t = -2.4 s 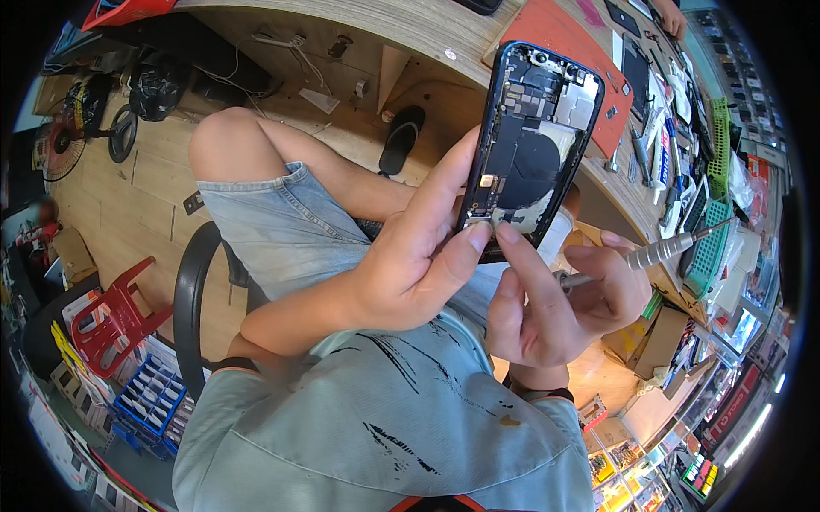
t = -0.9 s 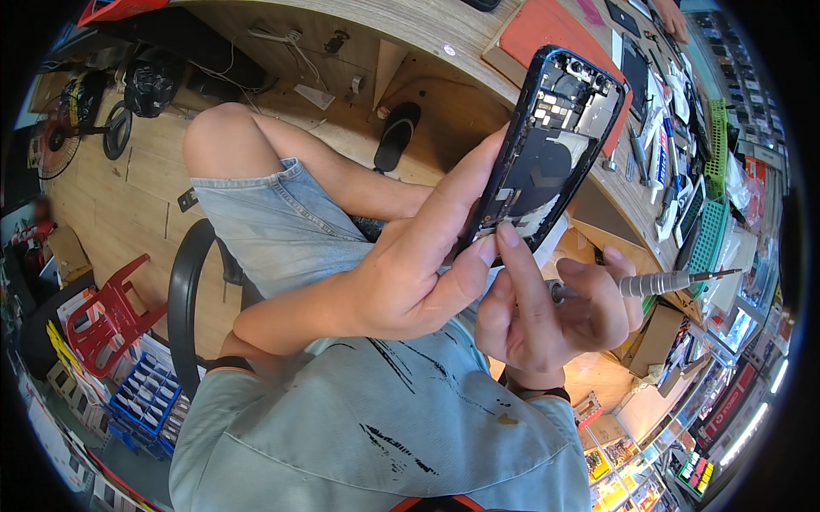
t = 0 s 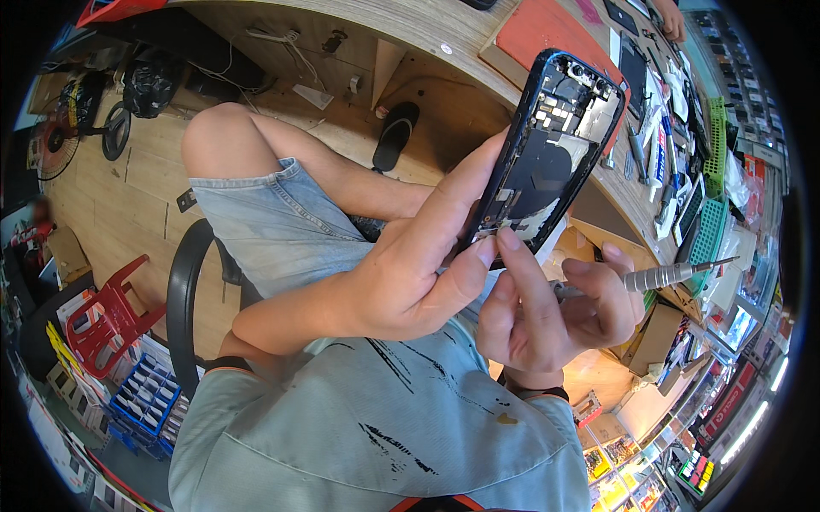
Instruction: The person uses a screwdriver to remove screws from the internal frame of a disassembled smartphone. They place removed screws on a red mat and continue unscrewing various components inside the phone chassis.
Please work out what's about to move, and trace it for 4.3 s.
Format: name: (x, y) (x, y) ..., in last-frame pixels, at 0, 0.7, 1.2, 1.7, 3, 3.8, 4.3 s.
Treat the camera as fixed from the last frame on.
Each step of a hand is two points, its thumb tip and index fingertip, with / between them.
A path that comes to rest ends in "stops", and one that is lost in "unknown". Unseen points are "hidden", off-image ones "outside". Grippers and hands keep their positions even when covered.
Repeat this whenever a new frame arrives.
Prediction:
slim silver screwdriver: (651, 278) (641, 294) (628, 293) (637, 299) (640, 308) (636, 296) (626, 276)
left hand: (487, 242)/(499, 132) (486, 235)/(501, 128) (473, 232)/(493, 125) (486, 238)/(504, 127) (484, 241)/(512, 138) unknown
right hand: (509, 285)/(507, 244) (512, 269)/(497, 242) (502, 276)/(502, 235) (505, 280)/(511, 238) (509, 275)/(511, 248) (506, 271)/(510, 234) (501, 266)/(498, 236)

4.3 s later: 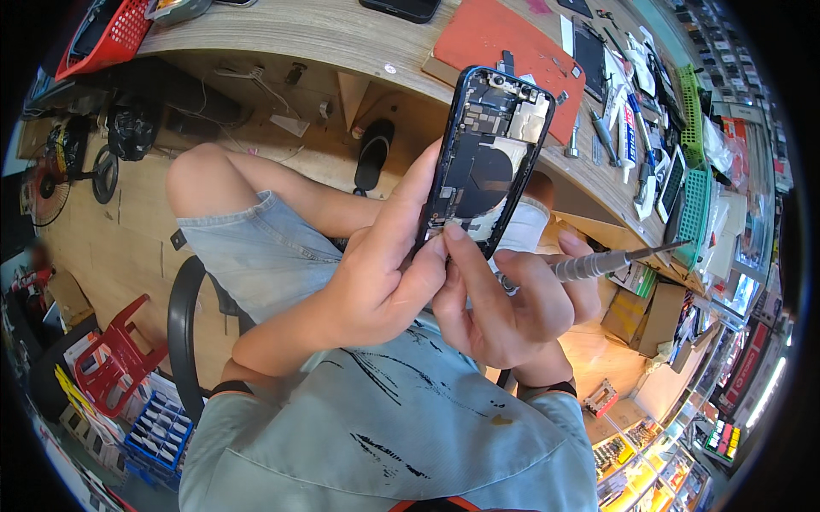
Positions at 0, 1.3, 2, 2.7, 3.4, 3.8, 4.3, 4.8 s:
opened blue smartphone chassis: (487, 161) (457, 151) (487, 138) (417, 61) (427, 77) (433, 72) (447, 78) (472, 88)
slim silver screwdriver: (589, 266) (630, 234) (658, 184) (627, 139) (619, 119) (613, 107) stops
left hand: (436, 236)/(437, 135) (431, 200)/(428, 126) (457, 187)/(453, 106) (419, 99)/(388, 44) (425, 120)/(389, 55) (431, 115)/(393, 49) (438, 127)/(404, 50) (442, 145)/(420, 57)
right hand: (467, 271)/(456, 243) (538, 259)/(557, 255) (661, 188)/(674, 179) (617, 140)/(623, 128) (595, 109)/(604, 97) (586, 89)/(593, 76) (576, 72)/(580, 66) (577, 68)/(581, 62)

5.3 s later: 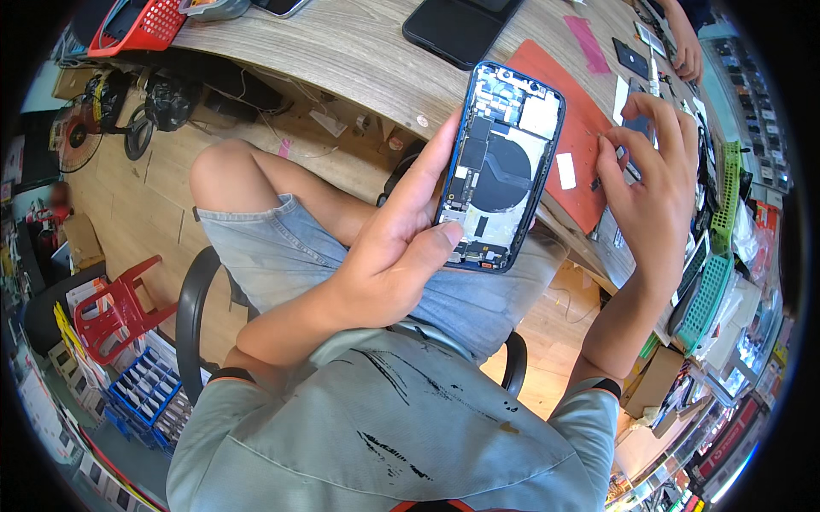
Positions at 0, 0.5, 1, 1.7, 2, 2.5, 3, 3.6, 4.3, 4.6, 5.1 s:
opened blue smartphone chassis: (500, 166) (503, 173) (501, 176) (458, 136) (454, 139) (444, 152) (442, 171) (470, 167) (490, 147) (476, 159) (492, 153)
thick gray screwdriver: (604, 213) (604, 213) (604, 213) (604, 213) (604, 213) (604, 213) (604, 213) (670, 246) (643, 213) (642, 209) (647, 217)
left hand: (461, 227)/(460, 123) (465, 233)/(467, 125) (460, 229)/(455, 122) (440, 190)/(419, 94) (439, 192)/(411, 100) (430, 212)/(404, 107) (425, 233)/(403, 123) (450, 222)/(433, 120) (475, 214)/(449, 103) (457, 226)/(438, 107) (468, 206)/(444, 97)
right hand: (622, 149)/(628, 141) (618, 146)/(625, 136) (620, 146)/(625, 141) (651, 223)/(648, 196) (644, 223)/(656, 206) (620, 268)/(647, 262) (592, 255)/(622, 250) (686, 279)/(685, 251) (633, 198)/(665, 212) (633, 192)/(662, 205) (638, 202)/(671, 216)

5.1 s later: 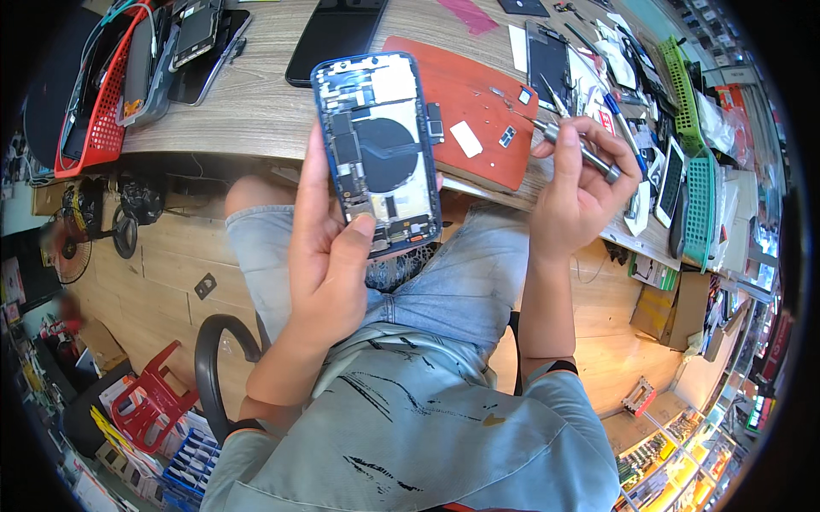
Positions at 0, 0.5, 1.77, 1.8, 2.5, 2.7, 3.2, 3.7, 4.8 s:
opened blue smartphone chassis: (378, 154) (436, 182) (426, 201) (426, 199) (429, 193) (428, 193) (426, 193) (426, 193) (425, 200)
thick gray screwdriver: (574, 147) (482, 293) (433, 313) (433, 311) stops
left hand: (368, 209)/(325, 124) (411, 255)/(383, 138) (403, 275)/(368, 158) (404, 275)/(369, 157) (408, 267)/(372, 153) (406, 267)/(367, 151) (404, 265)/(368, 152) (407, 266)/(369, 155) (407, 274)/(379, 169)
right hand: (563, 137)/(606, 136) (485, 292)/(581, 295) (441, 305)/(522, 318) (441, 303)/(521, 317) (436, 298)/(509, 314) (436, 298)/(506, 310) (435, 294)/(499, 306) (435, 289)/(495, 303) (424, 293)/(428, 244)

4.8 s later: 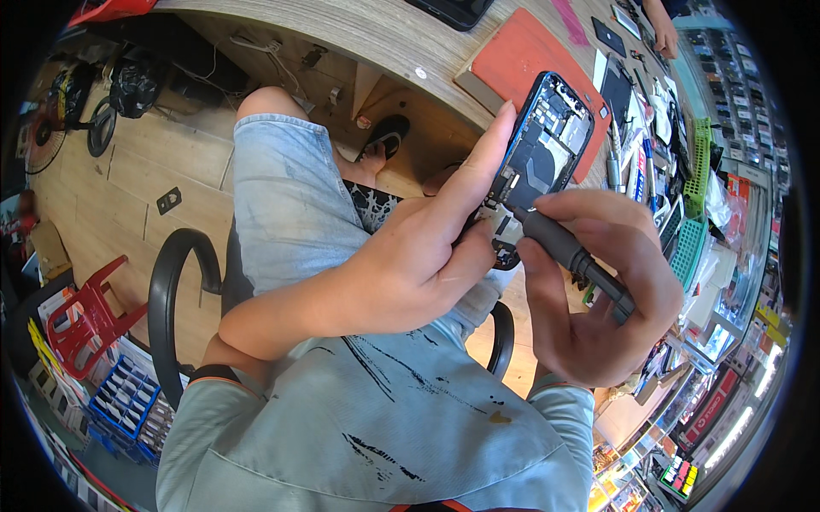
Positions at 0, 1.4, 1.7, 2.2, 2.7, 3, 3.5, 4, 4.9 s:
opened blue smartphone chassis: (537, 160) (521, 160) (519, 159) (508, 156) (510, 139) (455, 90) (477, 95) (475, 89) (497, 107)
thick gray screwdriver: (569, 256) (516, 228) (518, 228) (515, 234) (524, 240) (655, 212) (606, 165) stops
left hand: (482, 226)/(503, 113) (485, 228)/(482, 113) (484, 227)/(475, 117) (480, 221)/(457, 111) (488, 203)/(449, 86) (441, 145)/(423, 58) (472, 148)/(451, 66) (478, 141)/(444, 63) (479, 168)/(463, 77)
right hand: (512, 248)/(594, 197) (483, 231)/(546, 221) (491, 234)/(543, 232) (482, 256)/(543, 250) (517, 257)/(555, 250) (640, 219)/(661, 215) (598, 180)/(603, 164) (600, 179)/(609, 166) (626, 148)/(631, 150)

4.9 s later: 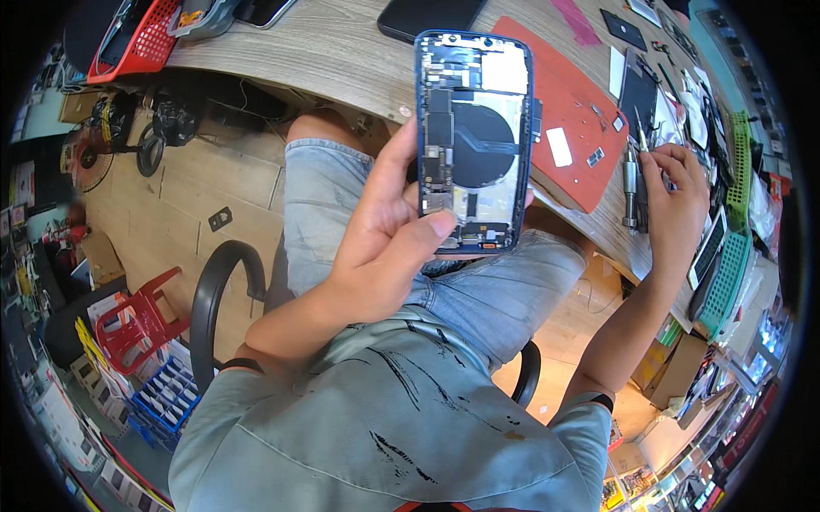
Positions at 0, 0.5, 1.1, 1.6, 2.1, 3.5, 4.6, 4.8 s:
opened blue smartphone chassis: (473, 143) (480, 144) (488, 148) (490, 152) (474, 146) (465, 116) (467, 113) (471, 111)
slim silver screwdriver: (644, 147) (685, 145) (705, 185) (689, 192) (692, 224) (630, 191) (631, 194) (637, 208)
left hand: (452, 215)/(439, 113) (451, 213)/(433, 111) (457, 218)/(447, 117) (445, 200)/(456, 115) (451, 188)/(457, 114) (454, 158)/(439, 91) (459, 163)/(434, 85) (465, 176)/(421, 82)
right hand: (652, 157)/(659, 159) (686, 156)/(691, 159) (704, 213)/(712, 198) (686, 200)/(694, 188) (697, 226)/(713, 232) (641, 201)/(675, 204) (643, 204)/(678, 205) (656, 227)/(687, 226)

